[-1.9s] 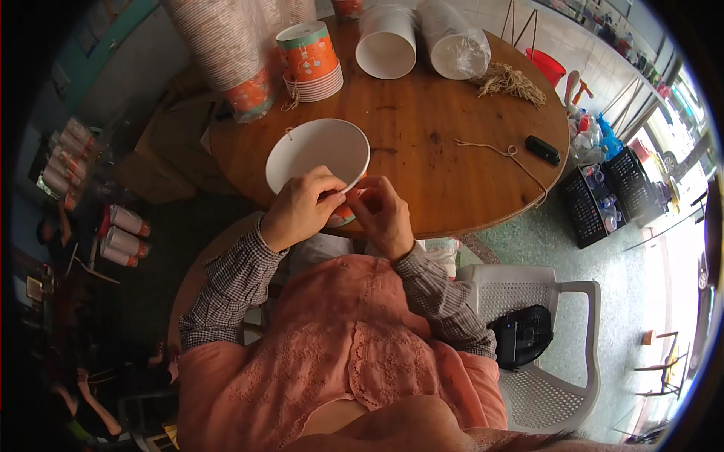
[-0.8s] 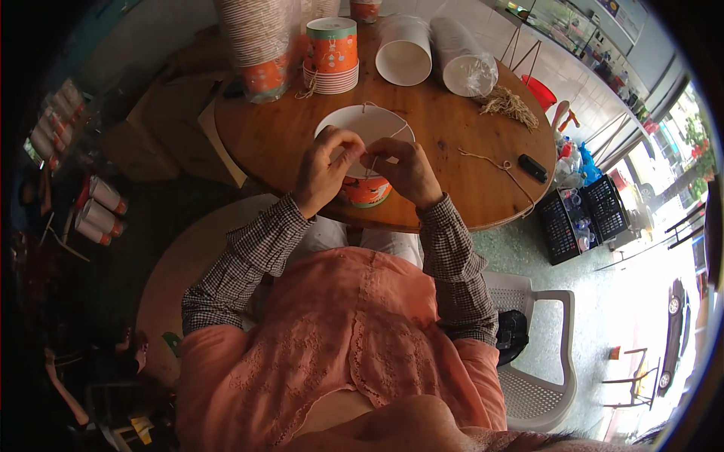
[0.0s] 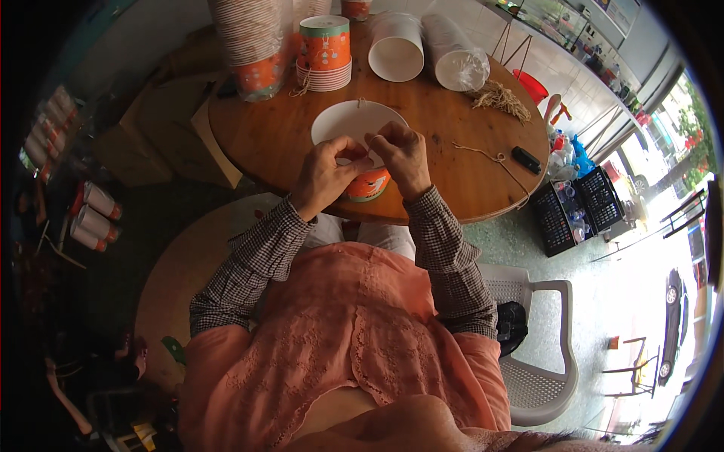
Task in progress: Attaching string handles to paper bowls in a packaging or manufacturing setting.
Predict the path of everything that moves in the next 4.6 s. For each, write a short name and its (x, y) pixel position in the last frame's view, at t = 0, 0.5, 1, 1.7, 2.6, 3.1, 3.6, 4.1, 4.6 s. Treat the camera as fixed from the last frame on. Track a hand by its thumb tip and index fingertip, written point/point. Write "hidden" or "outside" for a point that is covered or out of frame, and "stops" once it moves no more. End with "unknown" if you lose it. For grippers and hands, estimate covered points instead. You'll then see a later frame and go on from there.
orange paper bowl: (360, 147) (358, 150) (356, 148) (366, 155) (370, 161) stops
tan twine string: (369, 147) (371, 153) (378, 134) (367, 139) (380, 149) (374, 132) (380, 137) (375, 145) (375, 146)
left hand: (368, 161)/(364, 153) (373, 162)/(373, 159) (373, 158)/(370, 162) (373, 153)/(378, 160) (369, 150)/(373, 149) (367, 143)/(373, 135) (368, 143)/(373, 142) (366, 150)/(369, 148) (364, 146)/(366, 145)
right hand: (371, 138)/(375, 145) (371, 139)/(369, 138) (379, 118)/(380, 121) (378, 121)/(372, 112) (395, 147)/(396, 142) (389, 154)/(388, 146) (395, 142)/(387, 132) (380, 157)/(379, 152) (380, 156)/(381, 153)

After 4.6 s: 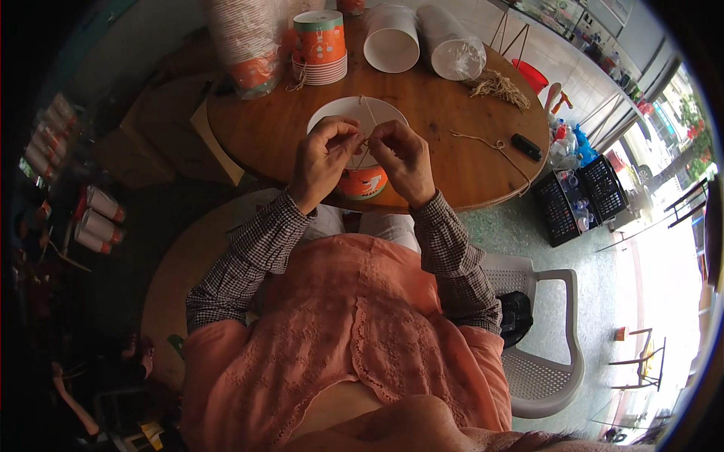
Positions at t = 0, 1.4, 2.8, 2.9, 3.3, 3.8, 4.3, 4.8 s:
orange paper bowl: (359, 145) (359, 145) (359, 145) (359, 145) (358, 148) (366, 145) (364, 118) (353, 62)
tan twine string: (369, 133) (360, 127) (374, 129) (373, 127) (373, 138) (381, 150) (354, 100) (335, 67)
left hand: (358, 134)/(360, 133) (351, 134)/(363, 137) (360, 160)/(362, 152) (364, 146)/(363, 138) (365, 148)/(361, 148) (358, 167)/(355, 161) (335, 130)/(335, 123) (320, 87)/(321, 83)
right hand: (374, 144)/(375, 140) (365, 149)/(369, 136) (384, 139)/(383, 136) (383, 138)/(381, 134) (384, 126)/(382, 110) (432, 118)/(436, 114) (403, 163)/(410, 137) (376, 107)/(394, 83)

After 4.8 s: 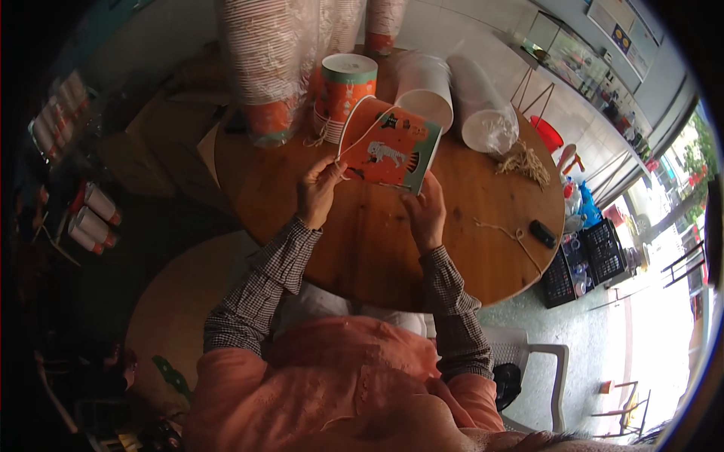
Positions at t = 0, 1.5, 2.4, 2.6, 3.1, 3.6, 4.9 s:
orange paper bowl: (389, 145) (343, 82) (349, 84) stops
orange paper bowl: (425, 105) (425, 105) (425, 105) (425, 115) (424, 115) (426, 127) (411, 147)
tan twine string: (362, 133) (328, 120) (328, 120) (328, 120) (328, 120) (328, 120) hidden
left hand: (344, 161)/(345, 154) (375, 188)/(372, 186) (382, 165)/(379, 145) (396, 146)/(379, 118) (399, 123)/(393, 111) (398, 141)/(392, 132) (407, 193)/(412, 184)
right hand: (404, 194)/(427, 165) (369, 72)/(369, 65) (450, 116)/(462, 103) (449, 122)/(457, 114) (450, 123)/(456, 125) (458, 138)/(463, 139) (474, 213)/(474, 212)

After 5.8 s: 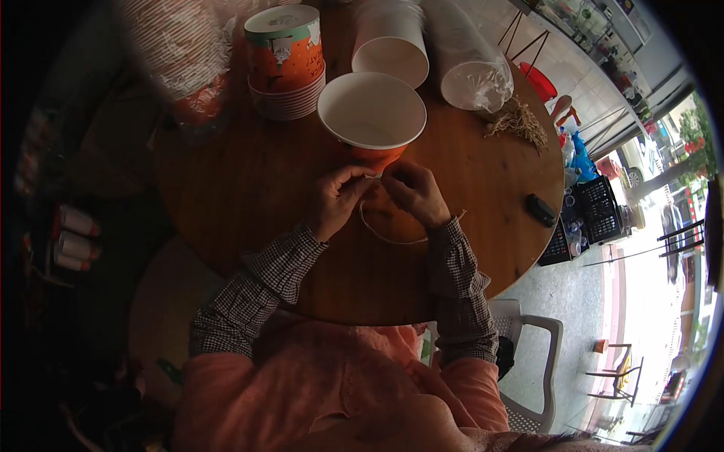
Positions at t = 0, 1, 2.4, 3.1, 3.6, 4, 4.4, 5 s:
looped tan twine string: (379, 226) (434, 190) (485, 174) stops
tan twine string: hidden hidden hidden (416, 229) (411, 250) stops
left hand: (372, 180)/(377, 174) (389, 190)/(393, 171) (402, 249)/(410, 244) (408, 234)/(405, 225) (375, 182)/(369, 191) (375, 184)/(374, 184) stops
right hand: (389, 181)/(387, 181) (449, 170)/(445, 170) (449, 158)/(440, 154) (439, 169)/(432, 167) (390, 196)/(388, 188) stops

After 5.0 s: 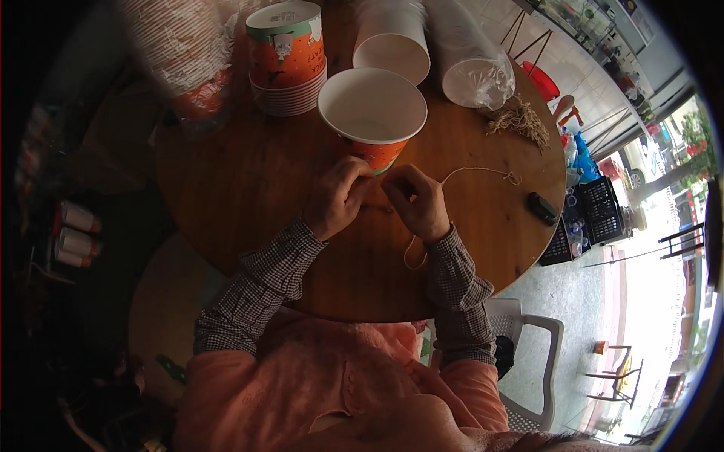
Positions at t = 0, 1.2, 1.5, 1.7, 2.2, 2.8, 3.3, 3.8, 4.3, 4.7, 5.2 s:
orange paper bowl: (372, 116) (340, 155) (339, 164) (341, 167) (336, 171) (347, 181) (390, 279) stops
tan twine string: (409, 246) (434, 254) (432, 259) (431, 259) (433, 247) (379, 250) (374, 258) (409, 266) (407, 243) (424, 262) (413, 265)
left hand: (371, 179)/(369, 174) (351, 175)/(352, 163) (347, 186)/(352, 171) (347, 189)/(354, 175) (357, 200)/(354, 192) (367, 180)/(364, 168) (376, 202)/(375, 183) (393, 188)/(391, 190) (400, 232)/(400, 222) (406, 238)/(410, 230) (410, 240)/(412, 234)
right hand: (389, 186)/(392, 179) (377, 192)/(379, 188) (370, 197)/(373, 193) (370, 196)/(373, 192) (370, 200)/(375, 190) (373, 185)/(367, 180) (384, 199)/(380, 185) (418, 238)/(418, 228) (431, 243)/(427, 235) (440, 236)/(443, 224) (430, 250)/(433, 245)

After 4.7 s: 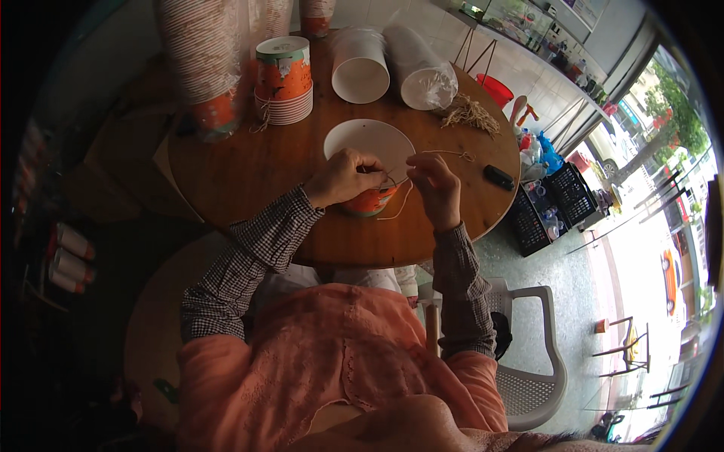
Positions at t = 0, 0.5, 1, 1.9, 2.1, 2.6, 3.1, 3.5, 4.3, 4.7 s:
left hand: (385, 178)/(387, 175) (388, 177)/(389, 176) (389, 167)/(392, 163) (392, 166)/(392, 156) (392, 167)/(391, 159) (392, 168)/(391, 161) (391, 172)/(395, 163) (389, 159)/(391, 165) (393, 167)/(394, 165) (387, 170)/(388, 167)
right hand: (408, 173)/(409, 163) (403, 182)/(403, 174) (401, 182)/(400, 178) (401, 174)/(401, 168) (401, 175)/(403, 170) (402, 179)/(405, 175) (405, 177)/(407, 173) (397, 173)/(401, 169) (415, 179)/(416, 176) (422, 187)/(421, 186)

